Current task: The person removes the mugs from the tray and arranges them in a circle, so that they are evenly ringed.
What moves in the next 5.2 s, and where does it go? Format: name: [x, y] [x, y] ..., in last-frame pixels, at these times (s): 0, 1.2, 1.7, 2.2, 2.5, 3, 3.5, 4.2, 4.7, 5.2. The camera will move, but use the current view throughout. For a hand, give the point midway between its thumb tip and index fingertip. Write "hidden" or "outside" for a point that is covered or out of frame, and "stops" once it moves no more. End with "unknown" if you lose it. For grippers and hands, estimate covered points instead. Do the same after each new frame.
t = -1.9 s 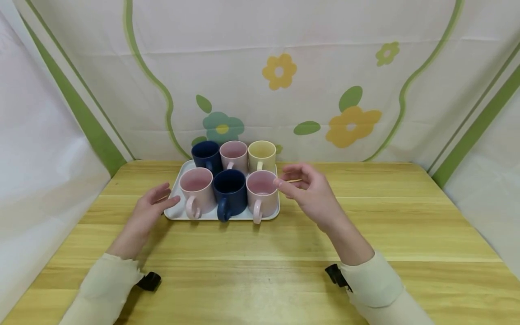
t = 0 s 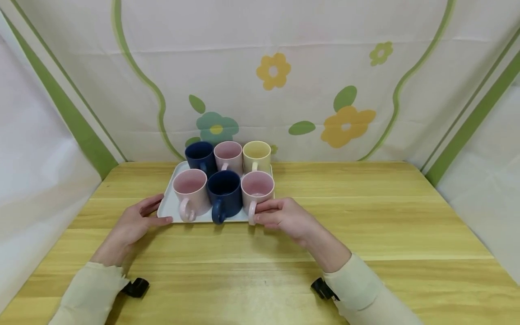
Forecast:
pink mug: [258, 192] [258, 191] [260, 193] [263, 186] [271, 178] [287, 169] [298, 163] [311, 160] [319, 158] [317, 159]
right hand: [252, 215] [253, 212] [262, 209] [273, 202] [284, 196] [303, 185] [319, 175] [336, 161] [344, 157] [342, 157]

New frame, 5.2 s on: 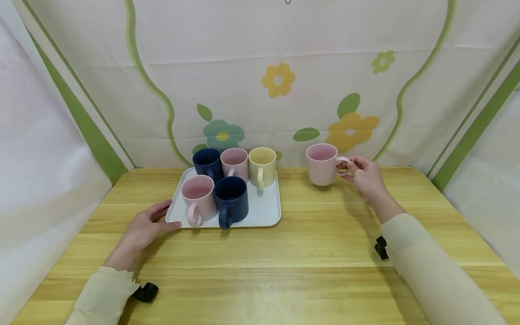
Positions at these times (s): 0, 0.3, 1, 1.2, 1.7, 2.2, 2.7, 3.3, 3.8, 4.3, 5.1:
right hand: [347, 162] [346, 164] [345, 167] [346, 169] [346, 167] [342, 164] [345, 158] [347, 155] [347, 144] [302, 157] [245, 204]

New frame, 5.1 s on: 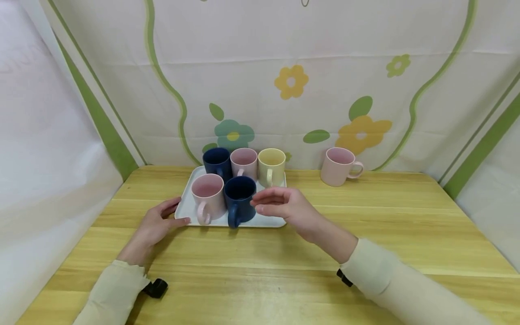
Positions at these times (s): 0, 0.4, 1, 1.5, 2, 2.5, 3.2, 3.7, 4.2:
dark blue mug: [241, 199] [241, 199] [240, 198] [240, 197] [244, 198] [246, 198] [256, 195] [274, 192] [289, 190]
right hand: [255, 204] [242, 217] [233, 220] [226, 222] [240, 216] [246, 215] [259, 211] [278, 208] [294, 207]

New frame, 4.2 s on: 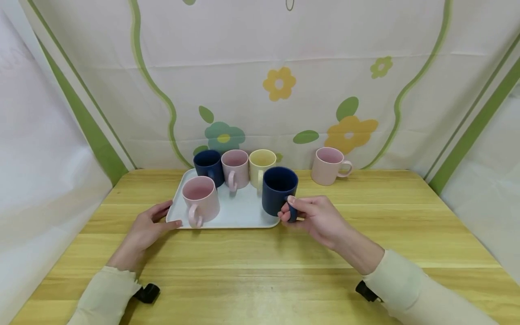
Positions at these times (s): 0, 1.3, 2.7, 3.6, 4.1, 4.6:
dark blue mug: [279, 190] [313, 185] [346, 189] [354, 184] [353, 180] [354, 179]
right hand: [284, 207] [324, 204] [363, 201] [375, 188] [372, 185] [373, 181]

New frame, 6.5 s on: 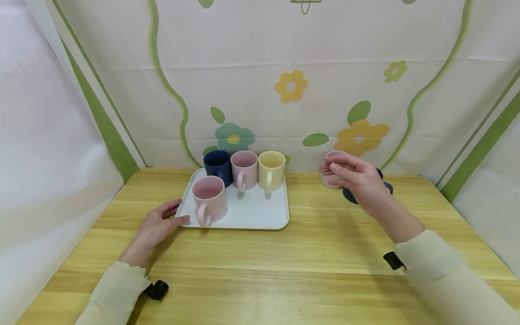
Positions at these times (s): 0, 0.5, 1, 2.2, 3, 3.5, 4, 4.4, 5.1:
pink mug: [210, 199] [210, 199] [210, 199] [210, 197] [213, 196] [216, 197] [223, 198] [237, 195] [270, 187]
right hand: [328, 163] [287, 178] [250, 193] [200, 217] [203, 212] [210, 209] [221, 211] [235, 207] [268, 204]

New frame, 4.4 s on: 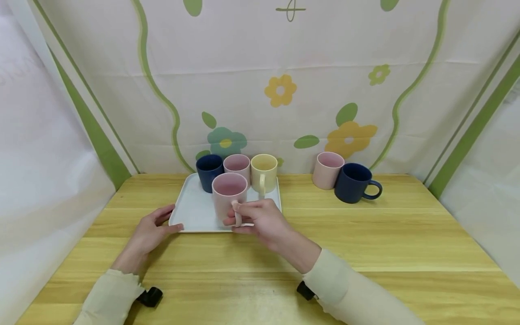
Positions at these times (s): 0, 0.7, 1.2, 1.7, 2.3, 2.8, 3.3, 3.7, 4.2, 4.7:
pink mug: [230, 198] [263, 189] [291, 186] [307, 188] [307, 187] [307, 184] [308, 181] stops
right hand: [228, 209] [260, 205] [286, 196] [303, 192] [299, 193] [297, 188] [299, 185] [299, 183] [298, 184] [307, 185]

